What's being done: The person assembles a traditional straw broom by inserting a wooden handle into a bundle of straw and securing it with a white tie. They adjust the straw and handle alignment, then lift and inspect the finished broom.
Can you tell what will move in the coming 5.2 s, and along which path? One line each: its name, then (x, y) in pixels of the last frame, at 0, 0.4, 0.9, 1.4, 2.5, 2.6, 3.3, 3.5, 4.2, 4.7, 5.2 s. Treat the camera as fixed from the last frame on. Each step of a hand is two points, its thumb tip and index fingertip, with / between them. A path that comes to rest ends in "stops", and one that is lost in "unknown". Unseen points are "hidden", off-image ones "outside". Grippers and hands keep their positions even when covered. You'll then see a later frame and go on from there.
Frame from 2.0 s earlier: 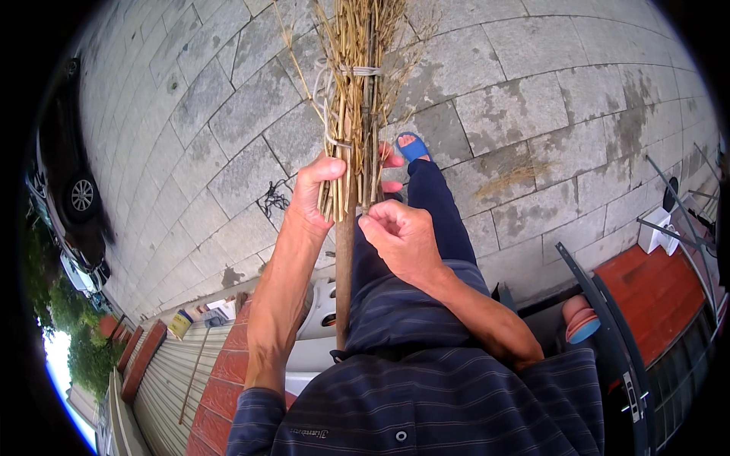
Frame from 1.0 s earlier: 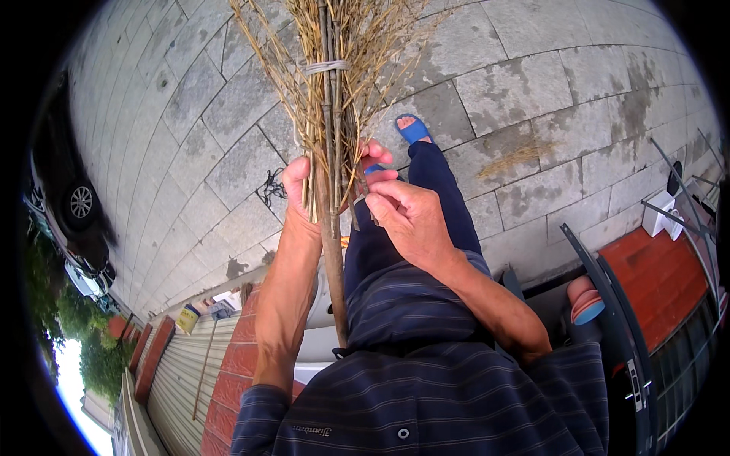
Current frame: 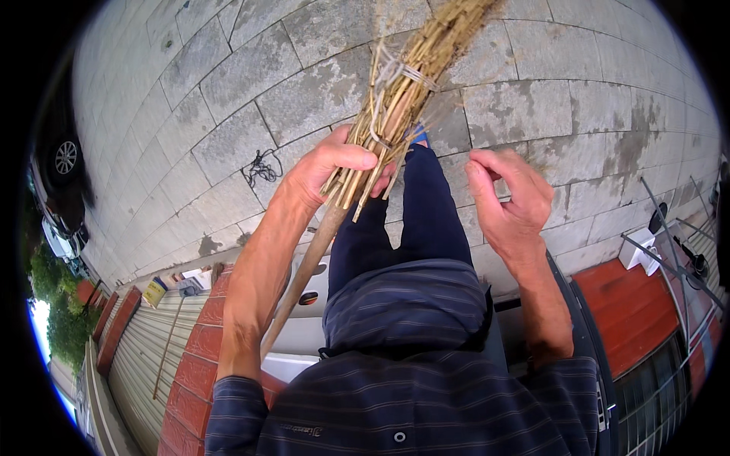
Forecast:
straw broom with wooden handle: (397, 100) (447, 113) (424, 111) (414, 115) (405, 110) (405, 111) (402, 105) (408, 102) (433, 103) (474, 96) (493, 96)
left hand: (374, 160)/(398, 146) (399, 175)/(419, 173) (403, 139)/(441, 148) (398, 142)/(432, 142) (381, 131)/(413, 140) (381, 132)/(414, 141) (366, 146)/(409, 156) (362, 156)/(416, 172) (417, 218)/(391, 171) (418, 213)/(399, 188) (427, 207)/(411, 189)
right hand: (469, 168)/(475, 155) (460, 216)/(450, 200) (408, 215)/(413, 207) (407, 207)/(421, 194) (394, 198)/(410, 203) (394, 199)/(410, 204) (376, 212)/(393, 229) (434, 174)/(426, 189) (416, 148)/(416, 130) (427, 160)/(426, 147) (442, 170)/(439, 160)

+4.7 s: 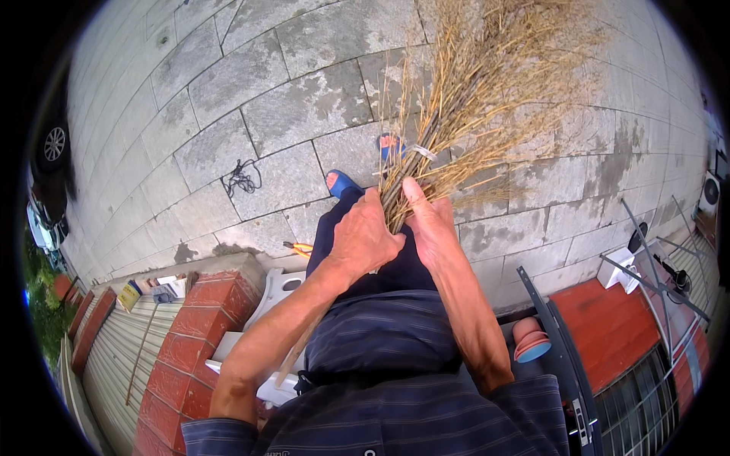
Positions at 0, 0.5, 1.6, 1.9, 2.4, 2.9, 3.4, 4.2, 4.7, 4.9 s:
straw broom with wooden handle: (459, 116) (478, 117) (425, 61) (392, 30) (171, 149) outside outside outside outside hidden
left hand: (395, 234)/(376, 208) (404, 228)/(389, 209) (347, 207)/(386, 211) (317, 203)/(345, 197) (180, 190)/(190, 192) (314, 43)/(312, 50) outside (200, 6)/outside (196, 8)/outside (198, 5)/outside
right hand: (407, 181)/(406, 167) (421, 191)/(419, 181) (408, 170)/(406, 181) (393, 167)/(388, 173) (506, 231)/(504, 233) (448, 150)/(447, 156) (498, 15)/(492, 21) unknown

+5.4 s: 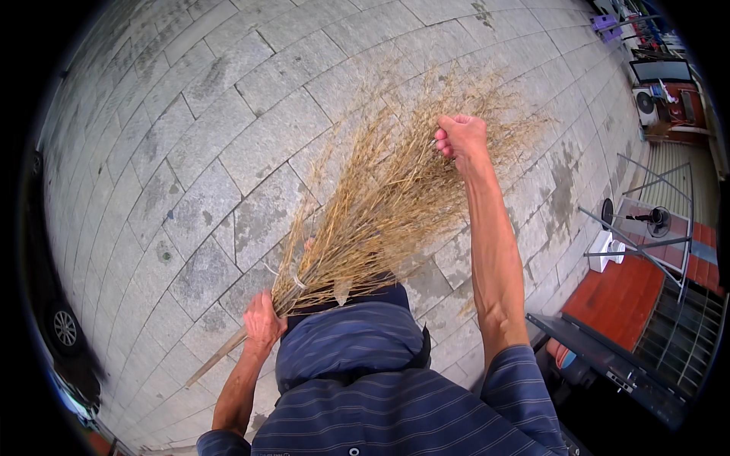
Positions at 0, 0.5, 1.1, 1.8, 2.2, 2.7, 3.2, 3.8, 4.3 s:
straw broom with wooden handle: (376, 199) (356, 198) (358, 197) (358, 197) (358, 202) (339, 201) (346, 203) (350, 204) (337, 199)
left hand: (278, 309)/(270, 292) (275, 317)/(263, 300) (277, 318)/(265, 301) (276, 317)/(264, 300) (278, 320)/(267, 302) (274, 325)/(262, 311) (279, 327)/(267, 315) (282, 328)/(271, 312) (285, 326)/(273, 312)
right hand: (440, 117)/(441, 125) (486, 121)/(480, 126) (428, 146)/(428, 147) (425, 150)/(430, 157) (440, 149)/(444, 156) (450, 152)/(447, 152) (394, 165)/(395, 167) (397, 161)/(408, 164) (410, 162)/(417, 169)

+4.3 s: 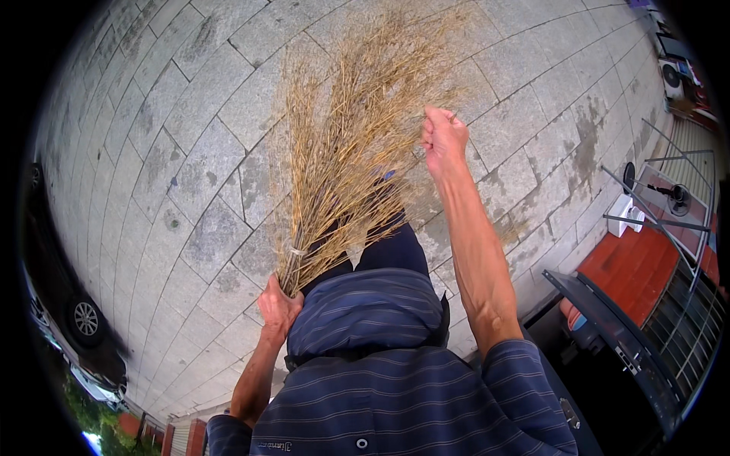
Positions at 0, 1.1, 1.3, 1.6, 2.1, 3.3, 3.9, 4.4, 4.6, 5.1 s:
straw broom with wooden handle: (344, 148) (349, 165) (350, 165) (352, 167) (348, 169) (343, 159) (331, 167) (322, 161) (324, 163) (327, 165)
small dry leaf scraps: hidden hidden hidden hidden (489, 79) hidden (499, 99) (428, 149) (441, 148) (471, 144)
left hand: (293, 291)/(280, 278) (284, 300)/(270, 284) (283, 302)/(270, 286) (282, 303)/(270, 287) (280, 303)/(267, 286) (284, 296)/(269, 282) (280, 302)/(265, 288) (286, 297)/(270, 285) stops
right hand: (428, 106)/(436, 114) (417, 107)/(414, 91) (414, 105)/(410, 94) (416, 107)/(420, 100) (479, 86)/(478, 93) (422, 97)/(430, 111) (484, 97)/(487, 107) (416, 152)/(406, 155) (408, 164)/(401, 171) (397, 171)/(396, 176)

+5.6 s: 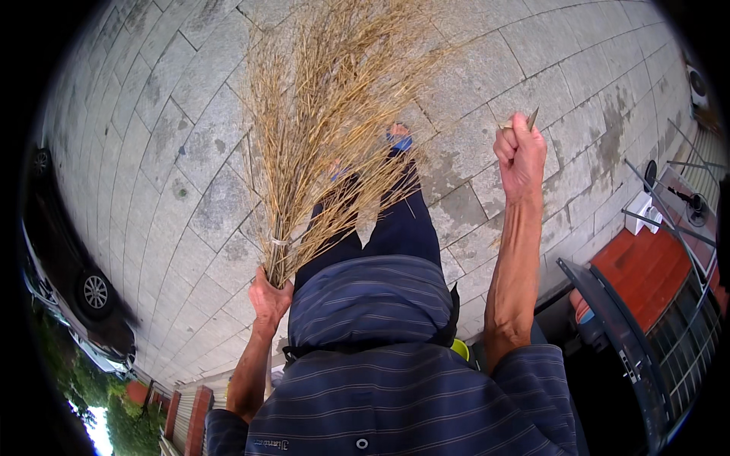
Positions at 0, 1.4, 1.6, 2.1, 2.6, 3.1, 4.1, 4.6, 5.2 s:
straw broom with wooden handle: (314, 131) (304, 135) (305, 137) (283, 131) (295, 130) (306, 126) (296, 124) (308, 129) (316, 136)
small dry leaf scraps: (532, 120) (484, 125) (487, 127) (518, 128) (414, 89) (430, 80) (474, 105) (489, 53) (477, 52)
left hand: (285, 279)/(271, 266) (278, 284)/(268, 273) (278, 284)/(268, 272) (276, 281)/(265, 273) (278, 279)/(267, 270) (283, 277)/(270, 265) (282, 277)/(270, 271) (286, 288)/(274, 280) (291, 295)/(280, 286)
right hand: (515, 116)/(510, 125) (468, 118)/(459, 120) (472, 118)/(470, 124) (517, 107)/(515, 124) (389, 91)/(387, 99) (401, 79)/(405, 84) (465, 89)/(468, 96) (465, 47)/(461, 50) (449, 49)/(450, 50)

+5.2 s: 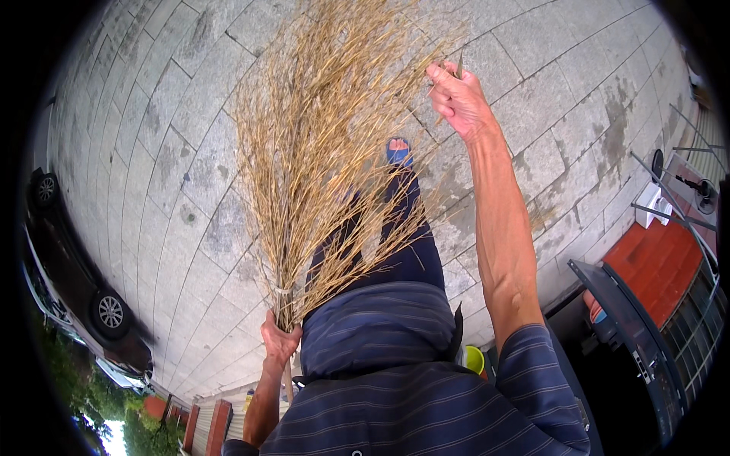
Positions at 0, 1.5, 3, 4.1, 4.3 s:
straw broom with wooden handle: (310, 165) (270, 175) (303, 178) (299, 178) (297, 176)
small dry leaf scraps: (460, 68) (509, 124) (372, 40) (424, 45) hidden
left hand: (296, 322)/(285, 313) (302, 332)/(295, 322) (291, 366)/(316, 349) (285, 367)/(314, 351) (285, 363)/(314, 351)
right hand: (429, 69)/(432, 69) (508, 94)/(508, 108) (364, 48)/(359, 46) (407, 48)/(400, 49) (386, 50)/(381, 38)

